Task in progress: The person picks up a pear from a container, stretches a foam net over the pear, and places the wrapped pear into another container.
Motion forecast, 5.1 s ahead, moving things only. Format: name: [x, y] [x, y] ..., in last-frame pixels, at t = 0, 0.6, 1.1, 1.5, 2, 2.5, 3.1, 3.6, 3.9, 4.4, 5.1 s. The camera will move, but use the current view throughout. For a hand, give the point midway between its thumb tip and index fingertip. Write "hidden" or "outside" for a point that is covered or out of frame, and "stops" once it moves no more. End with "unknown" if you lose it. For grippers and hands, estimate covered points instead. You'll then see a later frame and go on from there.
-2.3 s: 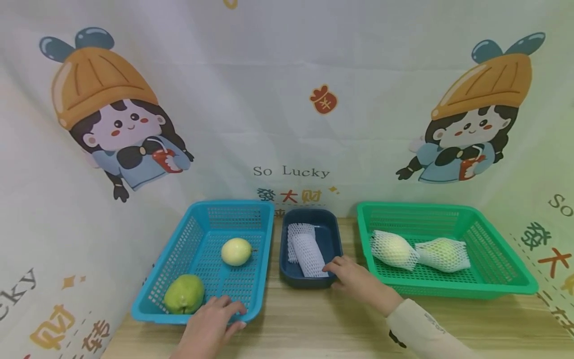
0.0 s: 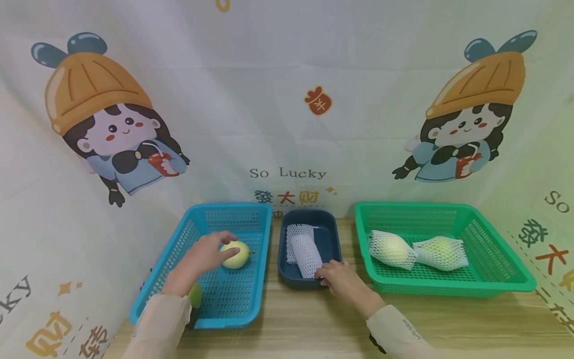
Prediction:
round yellow pear: [235, 254] [235, 254] [237, 252] [239, 252] [240, 258] [239, 261] [234, 247] [247, 235] [261, 242] [297, 294] [322, 337]
left hand: [236, 240] [237, 235] [238, 246] [240, 250] [239, 253] [240, 256] [237, 241] [248, 227] [262, 232] [295, 280] [317, 322]

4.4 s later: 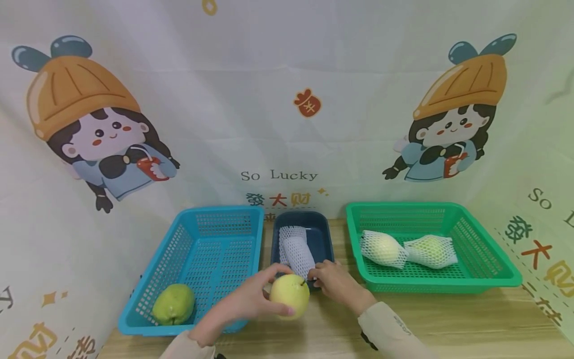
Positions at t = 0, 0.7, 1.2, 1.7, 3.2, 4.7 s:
round yellow pear: [290, 296] [315, 338] stops
left hand: [287, 283] [310, 324] [312, 324] [308, 324] [295, 254] [282, 242]

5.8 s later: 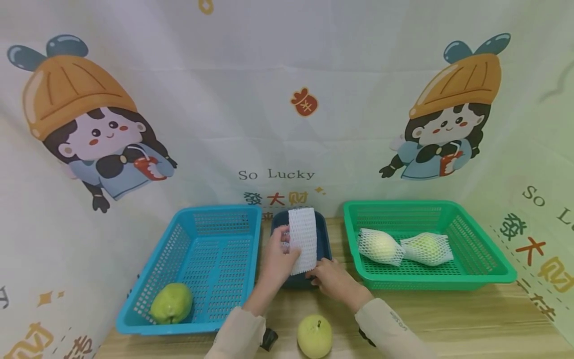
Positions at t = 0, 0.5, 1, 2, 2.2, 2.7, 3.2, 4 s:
white foam net sleeve: [302, 240] [306, 265] [304, 276] [315, 290] [317, 293] [317, 301] [342, 316] [319, 312]
left hand: [287, 234] [288, 258] [287, 270] [297, 283] [299, 286] [301, 298] [311, 305] [307, 315]

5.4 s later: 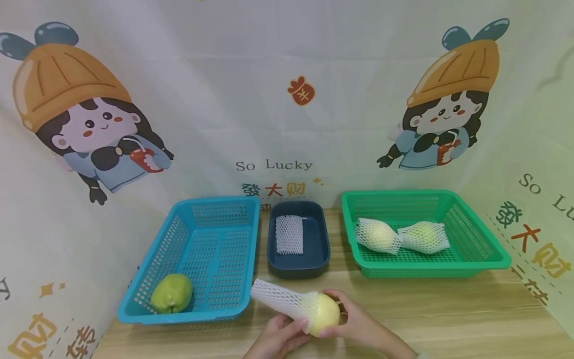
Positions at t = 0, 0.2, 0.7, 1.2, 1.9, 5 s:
left hand: [299, 303] [298, 299] [305, 300] [309, 300] [311, 307] unknown

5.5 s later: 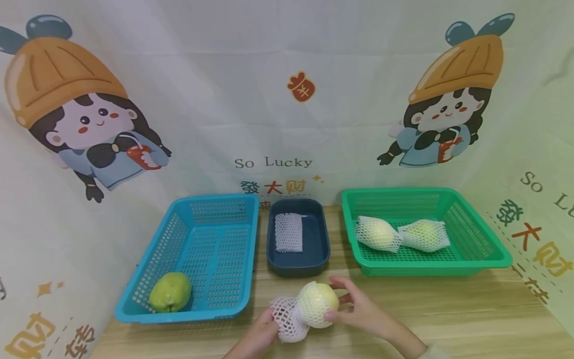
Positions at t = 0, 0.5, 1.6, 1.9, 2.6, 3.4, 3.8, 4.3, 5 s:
round yellow pear: [318, 304] [316, 304] [317, 305] [320, 310] [322, 318] stops
white foam net sleeve: [299, 312] [300, 311] [314, 309] [315, 312] [320, 319] [321, 319] [321, 318] [323, 318] [318, 322]
right hand: [318, 287] [318, 300] [340, 291] [341, 290] [325, 286] [334, 284] [334, 285] [325, 286] [308, 313]

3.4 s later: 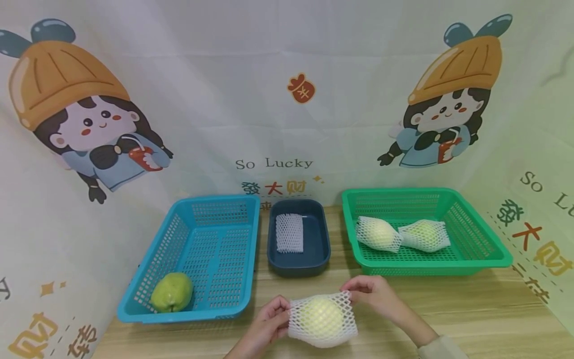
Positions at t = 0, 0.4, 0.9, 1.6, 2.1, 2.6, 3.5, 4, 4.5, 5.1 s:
round yellow pear: [323, 319] [322, 318] [323, 317] [323, 321] [324, 322] [330, 317] [358, 279] [378, 245] [397, 208] [406, 201]
white foam net sleeve: [322, 319] [322, 318] [323, 318] [319, 322] [320, 324] [327, 318] [355, 279] [376, 245] [394, 208] [405, 201]
left hand: [286, 302] [286, 301] [288, 302] [291, 301] [292, 298] [272, 294] [222, 303] stops
right hand: [334, 284] [335, 285] [326, 286] [309, 313] [313, 314] [321, 309] [347, 272] [362, 239] [380, 204] [391, 197]

